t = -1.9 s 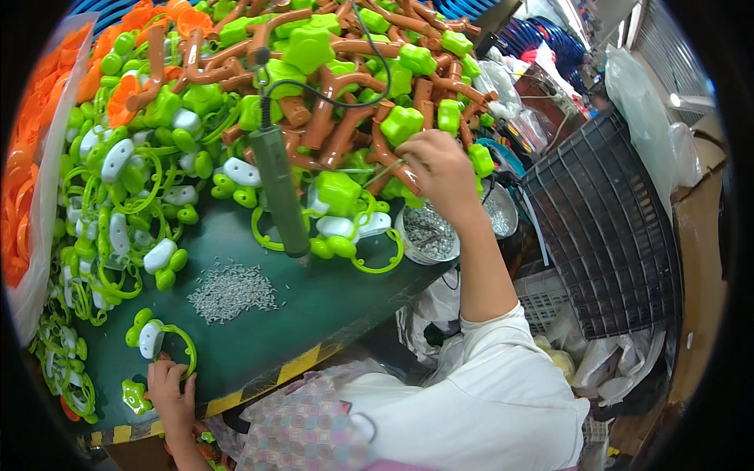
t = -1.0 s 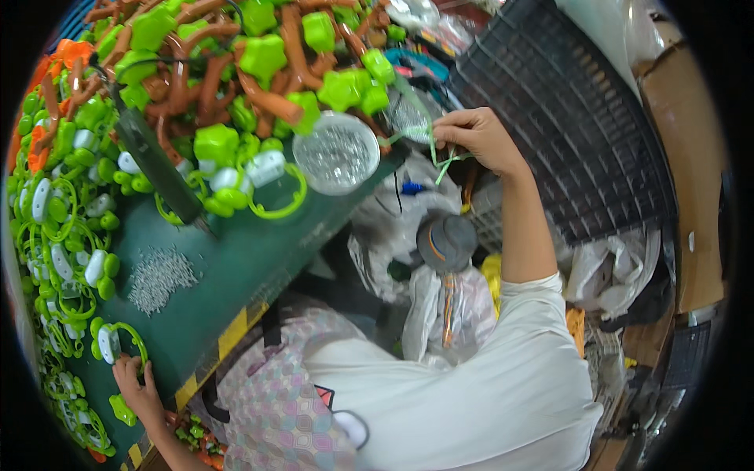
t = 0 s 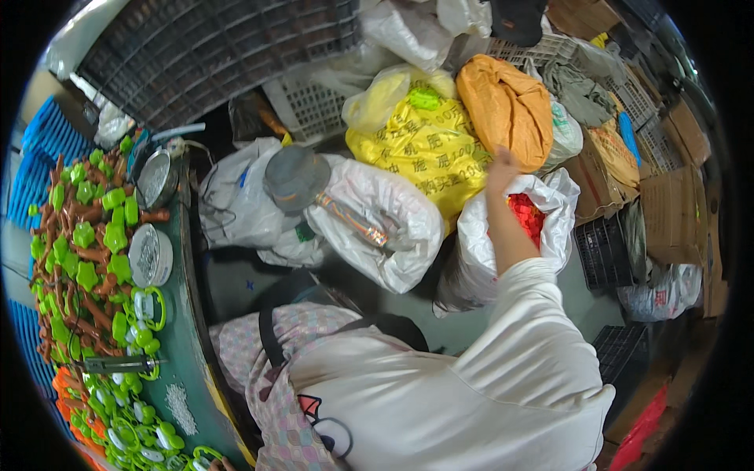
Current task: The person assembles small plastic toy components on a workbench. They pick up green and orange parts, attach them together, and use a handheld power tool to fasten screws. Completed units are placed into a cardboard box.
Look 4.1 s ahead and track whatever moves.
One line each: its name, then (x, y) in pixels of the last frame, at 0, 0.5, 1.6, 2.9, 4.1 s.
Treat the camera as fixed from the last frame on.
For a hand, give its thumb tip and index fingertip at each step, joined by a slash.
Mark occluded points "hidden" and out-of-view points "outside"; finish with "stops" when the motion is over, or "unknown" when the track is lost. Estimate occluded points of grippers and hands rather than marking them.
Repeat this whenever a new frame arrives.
green ring frame with white face: (206, 459) hidden (216, 462) (217, 464) (226, 458)
brown branch with green star: hidden hidden (82, 272) (183, 427) (195, 428)
left hand: (222, 455)/(216, 457) (212, 447)/(205, 450) (240, 457)/(234, 461) (237, 462)/(229, 463) (247, 454)/(236, 455)
right hand: (498, 153)/(495, 151) (555, 169)/(558, 168) (84, 276)/(83, 272) (177, 437)/(172, 429) (172, 431)/(163, 427)

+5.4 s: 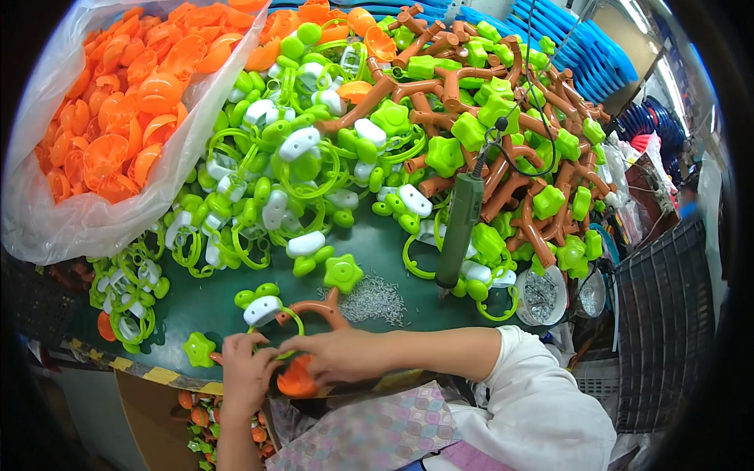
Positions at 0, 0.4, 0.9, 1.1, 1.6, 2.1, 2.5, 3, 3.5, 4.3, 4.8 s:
green ring frame with white face: (270, 320) (271, 320) (260, 339) (248, 340) (242, 339) (245, 331) (256, 342) (257, 340) (256, 331) (257, 321) (252, 330)
brown branch with green star: (225, 358) (223, 354) (217, 374) (210, 375) (200, 364) (204, 367) (203, 354) (214, 366) (214, 362) (218, 364) (212, 361)
brown branch with green star: (331, 309) (334, 306) (321, 321) (315, 325) (314, 335) (317, 329) (319, 312) (319, 328) (318, 320) (334, 331) (337, 358)
orange half shell, hollow side up: (297, 378) (278, 342) (267, 353) (257, 354) (246, 353) (256, 360) (260, 351) (262, 354) (263, 346) hidden hidden
orange domed shell: hidden hidden hidden hidden hidden hidden hidden (217, 54) (209, 203) (263, 344) (261, 354)
left hand: (278, 368)/(273, 353) (278, 370)/(284, 353) (265, 364)/(255, 341) (254, 363)/(246, 340) (233, 366)/(229, 339) (258, 353)/(230, 335) (250, 350)/(241, 331) (271, 364)/(250, 339) (273, 358)/(247, 337) (281, 364)/(251, 334) (252, 361)/(250, 336)
right hand: (317, 382)/(317, 375) (312, 359)/(306, 352) (311, 380)/(283, 374) (289, 350)/(262, 332) (283, 339)/(266, 323) (222, 357)/(223, 346) (221, 343)/(211, 333) (217, 42)/(216, 34) (213, 186)/(220, 159) (285, 359)/(245, 331) (297, 369)/(238, 345)

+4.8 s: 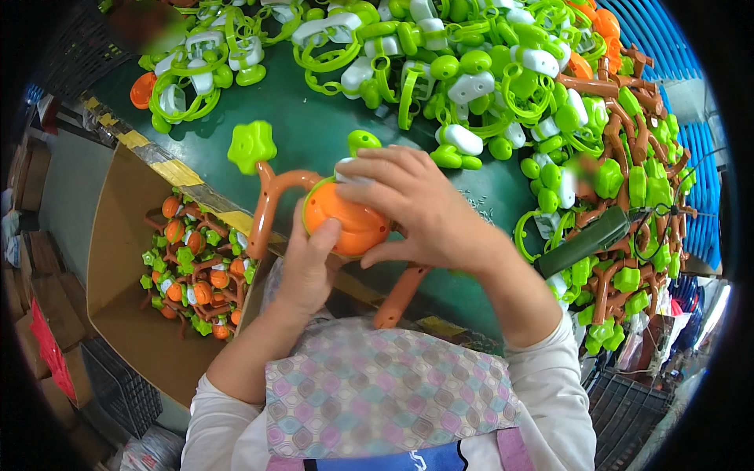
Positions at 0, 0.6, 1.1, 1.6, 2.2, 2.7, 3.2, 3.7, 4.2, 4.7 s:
green ring frame with white face: (351, 183) (382, 216) (391, 220) (392, 222) (381, 225) (391, 217) (396, 217) (396, 220) (391, 222) (398, 223)
brown branch with green star: (270, 188) (309, 157) (331, 149) (328, 160) (339, 158) (348, 155) (348, 157) (345, 156) stops
brown branch with green star: (415, 271) (394, 291) (391, 299) (394, 299) (392, 300) (391, 298) (395, 298) (396, 299) stops
orange domed shell: (346, 217) (358, 224) (366, 230) (367, 231) (367, 233) (367, 227) (376, 228) stops
dark green electric screwdriver: (582, 243) (582, 243) (582, 243) (582, 243) (582, 243) (582, 243) (582, 243) (582, 243) (583, 228) (549, 298)
left hand: (333, 219)/(334, 187) (363, 217)/(352, 189) (377, 226)/(361, 193) (376, 226)/(364, 198) (369, 225)/(356, 192) (372, 217)/(360, 189) (378, 218)/(365, 190) (380, 223)/(366, 195) (371, 227)/(358, 191) (383, 229)/(365, 198)
right hand: (374, 259)/(338, 191) (356, 194)/(348, 158) (354, 170)/(349, 165) (345, 188)/(348, 170) (388, 261)/(371, 200) (474, 278)/(476, 273) (399, 269)/(405, 262) (548, 271)/(580, 264) (563, 239)/(586, 223) (548, 353)/(525, 239)

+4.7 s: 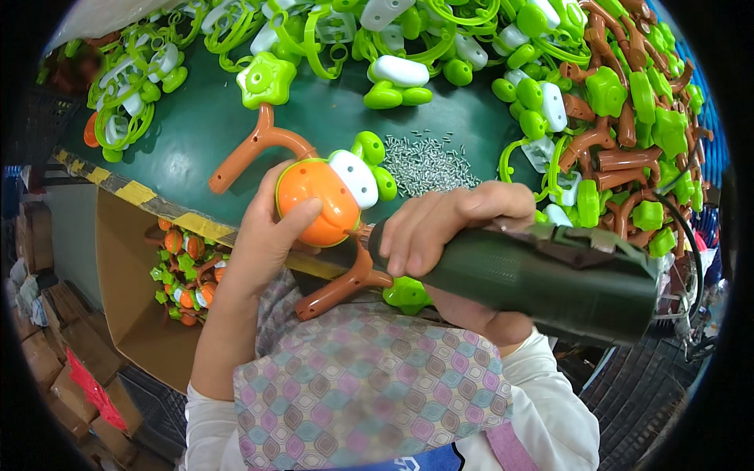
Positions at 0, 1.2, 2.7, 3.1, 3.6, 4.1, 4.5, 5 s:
green ring frame with white face: (343, 186) (342, 175) hidden (337, 174) (335, 175) (338, 170) (330, 163) (341, 172)
brown branch with green star: (363, 274) (357, 269) (363, 265) (349, 268) stops
orange domed shell: (317, 203) (318, 194) (298, 178) (310, 189) stops
dark green electric screwdriver: (518, 273) (539, 183) (298, 177) (555, 252) (556, 183) (533, 115) (476, 92) (459, 41)
left hand: (319, 197)/(306, 166) (334, 204)/(321, 163) (348, 224)/(296, 153) (333, 220)/(284, 149) (336, 219)/(316, 164) (313, 197)/(312, 179) (309, 188)/(298, 173) (319, 190)/(272, 143)
right hand: (526, 355)/(470, 179) (541, 213)/(475, 117) (302, 273)/(249, 127) (569, 342)/(392, 91) (585, 225)/(491, 109) (646, 184)/outside (631, 202)/outside (581, 151)/(358, 3)

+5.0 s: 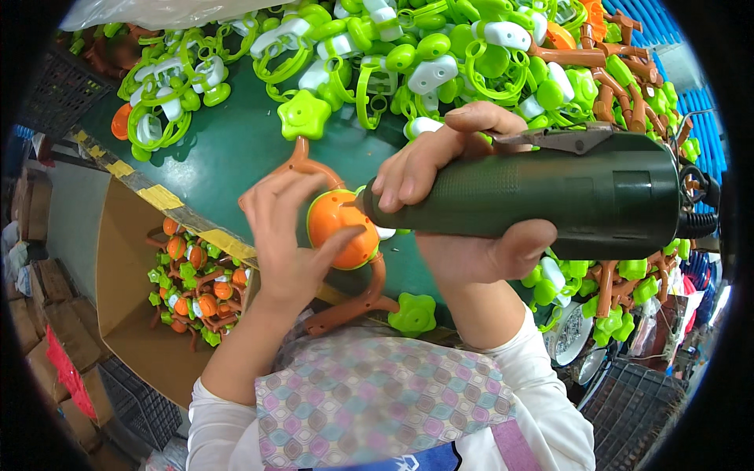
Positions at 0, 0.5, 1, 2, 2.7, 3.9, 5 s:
green ring frame with white face: (375, 217) (373, 226) (375, 228) (352, 215) (348, 212) (358, 212) (100, 191)
brown branch with green star: (299, 164) (297, 164) (299, 158) (279, 166) (276, 166) (290, 170) (89, 230)
brown branch with green star: (373, 300) (374, 300) (371, 300) (358, 301) (359, 299) (358, 301) hidden
orange domed shell: (343, 230) (346, 230) (344, 225) (329, 235) (327, 229) (344, 233) (119, 215)
dark green electric screwdriver: (528, 195) (460, 130) (490, 163) (524, 217) (513, 203) (444, 222) (568, 223)
left hand: (351, 230)/(318, 182) (363, 242)/(332, 190) (359, 238)/(327, 189) (342, 241)/(339, 230) (349, 252)/(329, 197) (372, 260)/(347, 205) (90, 234)/(99, 201)
right hand: (571, 243)/(435, 93) (409, 203)/(333, 126) (452, 221)/(372, 92) (593, 259)/(490, 129) (524, 242)/(422, 128) (460, 304)/(400, 158) (585, 212)/(564, 196)

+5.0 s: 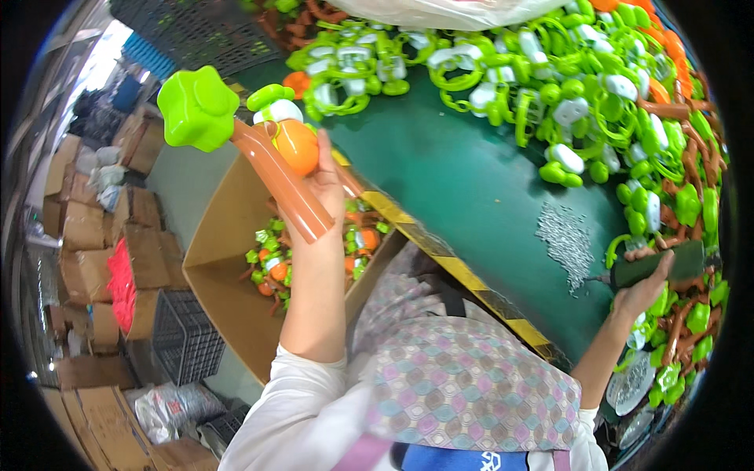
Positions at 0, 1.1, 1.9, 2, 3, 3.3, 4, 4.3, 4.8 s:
dark green electric screwdriver: (655, 266) (654, 237) stops
green ring frame with white face: hidden hidden (539, 145) (535, 144) (486, 168) (486, 180) (490, 190) (489, 187) (485, 184)
brown branch with green star: hidden hidden hidden hidden hidden (299, 30) (292, 32) (269, 65) (300, 23)
left hand: (261, 149)/(274, 131) (315, 121)/(313, 114) (535, 187)/(524, 147) (535, 180)/(522, 143) (468, 197)/(464, 169) (381, 80)/(375, 72) (270, 25)/(274, 25) (257, 55)/(271, 49) (285, 14)/(300, 19)
right hand: (669, 253)/(655, 240) (668, 246)/(690, 247) (540, 161)/(553, 141) (546, 164)/(556, 140) (479, 213)/(486, 203) (485, 226)/(486, 216) (489, 242)/(485, 224) (489, 238)/(485, 221) (480, 232)/(479, 218)

